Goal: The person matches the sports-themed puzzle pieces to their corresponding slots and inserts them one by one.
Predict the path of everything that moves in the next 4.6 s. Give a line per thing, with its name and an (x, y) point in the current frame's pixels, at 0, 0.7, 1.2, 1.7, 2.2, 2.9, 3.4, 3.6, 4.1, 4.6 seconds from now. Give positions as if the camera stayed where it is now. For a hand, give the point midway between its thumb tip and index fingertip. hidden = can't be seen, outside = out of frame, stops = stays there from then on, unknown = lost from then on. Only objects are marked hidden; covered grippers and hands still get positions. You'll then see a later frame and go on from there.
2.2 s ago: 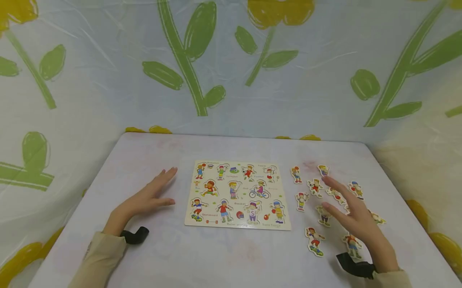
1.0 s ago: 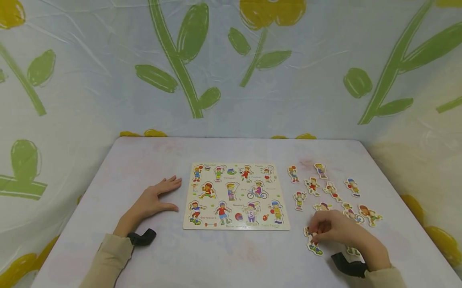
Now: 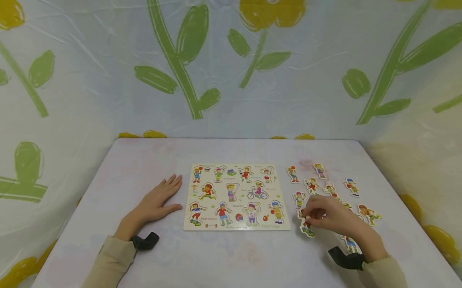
skateboarder puzzle piece: (306, 223) (279, 204) (263, 197) (242, 191) (219, 189) (197, 203) (197, 212) (197, 214) stops
right hand: (311, 221) (286, 202) (270, 196) (248, 187) (225, 185) (204, 198) (204, 207) (203, 209) stops

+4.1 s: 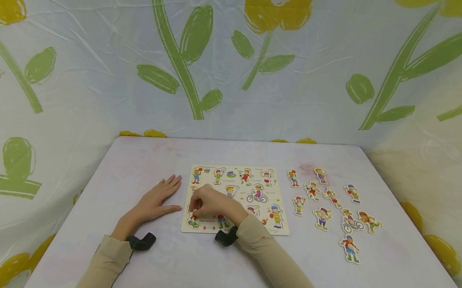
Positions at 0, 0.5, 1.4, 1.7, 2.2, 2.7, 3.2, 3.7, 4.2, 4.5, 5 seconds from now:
right hand: (200, 213) (200, 213) (219, 203) (226, 202) (239, 201) (258, 195) (281, 194) (305, 199) (306, 207) stops

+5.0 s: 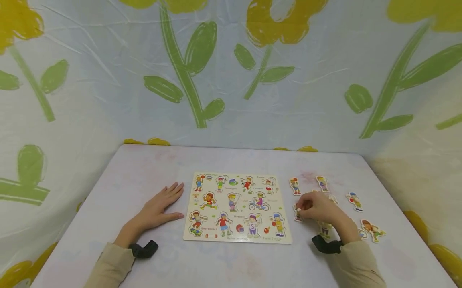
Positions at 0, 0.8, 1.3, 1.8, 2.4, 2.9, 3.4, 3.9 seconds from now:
racket player puzzle piece: (298, 212) (287, 204) (278, 198) (262, 189) (246, 185) (234, 184) (227, 184) (220, 184)
right hand: (305, 213) (296, 204) (285, 196) (272, 189) (256, 185) (242, 184) (234, 184) (227, 185)

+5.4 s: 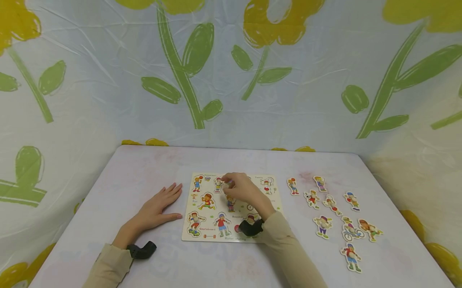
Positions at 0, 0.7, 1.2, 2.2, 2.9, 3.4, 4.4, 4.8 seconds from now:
basketball player puzzle piece: (292, 186) (292, 186) (292, 186) (293, 186) (292, 186) (290, 184) (271, 177) (261, 174)
right hand: (230, 185) (254, 180) (276, 174) (299, 186) (299, 186) (298, 185) (278, 176) (269, 174)

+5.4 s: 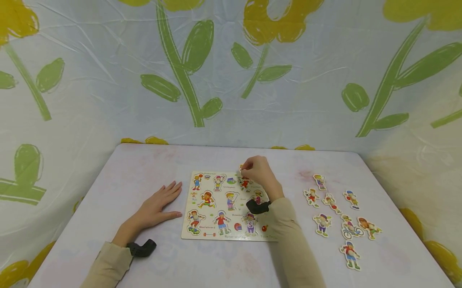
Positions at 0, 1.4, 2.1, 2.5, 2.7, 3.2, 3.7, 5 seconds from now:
basketball player puzzle piece: (243, 172) (205, 177) (197, 182) stops
right hand: (251, 171) (212, 177) (204, 182) (203, 182) (203, 182) (203, 182) (215, 178) (304, 171)

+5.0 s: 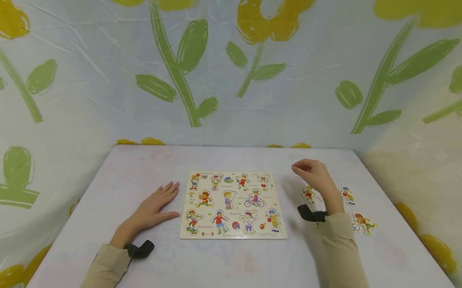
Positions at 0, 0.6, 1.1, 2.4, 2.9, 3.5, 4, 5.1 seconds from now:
soccer player puzzle piece: (308, 194) (308, 194) (307, 194) (288, 186) (271, 181) (253, 180) (243, 181) (242, 181)
right hand: (300, 168) (316, 191) (315, 193) (295, 182) (279, 177) (260, 176) (252, 178) (249, 180)

